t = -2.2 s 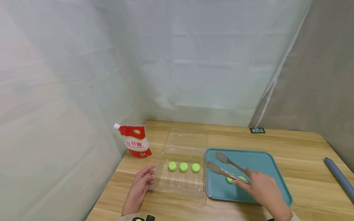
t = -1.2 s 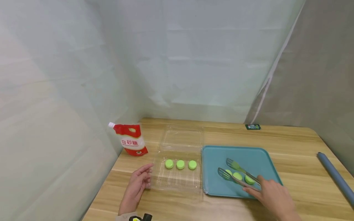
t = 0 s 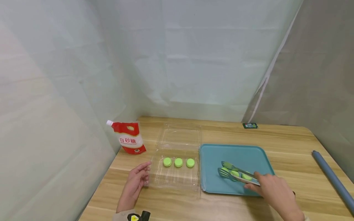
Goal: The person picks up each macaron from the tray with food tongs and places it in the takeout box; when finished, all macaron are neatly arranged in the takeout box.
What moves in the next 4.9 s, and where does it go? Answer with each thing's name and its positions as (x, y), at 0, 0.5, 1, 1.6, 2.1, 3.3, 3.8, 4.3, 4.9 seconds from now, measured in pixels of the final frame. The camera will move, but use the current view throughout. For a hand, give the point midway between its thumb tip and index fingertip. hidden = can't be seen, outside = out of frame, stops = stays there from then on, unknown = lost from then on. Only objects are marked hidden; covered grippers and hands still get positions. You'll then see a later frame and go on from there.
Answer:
metal food tongs: (244, 176) (242, 172) (240, 164) (233, 156) (221, 152) (195, 163) (190, 168) (190, 169) (184, 176)
green macaron: (225, 172) (222, 167) (219, 160) (211, 151) (198, 150) (175, 163) (169, 170) (161, 175) (163, 178)
right hand: (247, 187) (245, 183) (244, 176) (238, 168) (224, 163) (199, 172) (188, 173) (189, 175) (186, 184)

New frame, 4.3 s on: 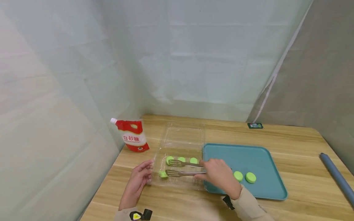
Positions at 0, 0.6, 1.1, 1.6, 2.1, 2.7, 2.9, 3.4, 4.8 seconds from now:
metal food tongs: (192, 169) (187, 175) (188, 174) (188, 172) (197, 169) (210, 167) (216, 168) (230, 172) (253, 185)
right hand: (192, 175) (188, 183) (189, 182) (190, 181) (196, 176) (211, 176) (215, 177) (230, 182) (254, 198)

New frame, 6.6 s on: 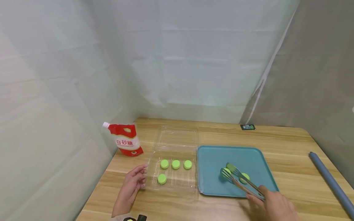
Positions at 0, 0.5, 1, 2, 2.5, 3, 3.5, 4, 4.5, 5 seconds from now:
metal food tongs: (245, 184) (240, 181) (233, 177) (216, 167) (207, 167) (201, 169) (198, 172) (196, 175) (195, 176) (198, 174)
green macaron: (226, 173) (220, 170) (212, 168) (194, 163) (185, 164) (180, 167) (177, 171) (176, 175) stops
right hand: (246, 196) (242, 193) (236, 189) (221, 179) (211, 179) (204, 179) (200, 181) stops

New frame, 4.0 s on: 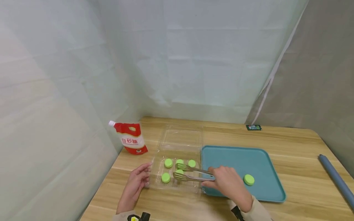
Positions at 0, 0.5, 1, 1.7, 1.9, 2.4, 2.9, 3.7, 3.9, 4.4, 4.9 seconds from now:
metal food tongs: (199, 175) (198, 175) (201, 174) (198, 177) (198, 177) (202, 174) (215, 172) (236, 176) (240, 177) (249, 180) (255, 183)
right hand: (201, 183) (201, 184) (202, 183) (199, 186) (198, 186) (202, 181) (215, 180) (236, 185) (240, 187) (250, 190) (258, 194)

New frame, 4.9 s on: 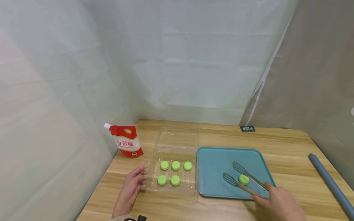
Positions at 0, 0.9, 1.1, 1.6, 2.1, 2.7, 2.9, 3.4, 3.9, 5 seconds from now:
metal food tongs: (250, 182) (257, 186) (258, 186) (259, 187) (259, 186) (255, 184) (253, 182) (246, 176) (236, 171) (207, 173)
green macaron: (244, 179) (244, 179) (244, 179) (244, 179) (244, 179) (239, 176) (237, 174) (230, 169) (219, 165) (189, 171)
right hand: (253, 193) (262, 199) (263, 200) (263, 203) (263, 202) (258, 198) (256, 195) (252, 190) (241, 184) (210, 183)

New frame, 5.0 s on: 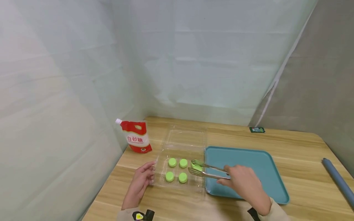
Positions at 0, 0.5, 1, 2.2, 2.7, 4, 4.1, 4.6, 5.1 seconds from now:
metal food tongs: (215, 173) (212, 171) (211, 173) (215, 172) (218, 167) (248, 156) (251, 156) (261, 156) (271, 156)
green macaron: (197, 169) (196, 172) (195, 175) stops
right hand: (217, 182) (213, 180) (211, 182) (215, 182) (219, 178) (249, 165) (251, 166) (262, 165) (273, 170)

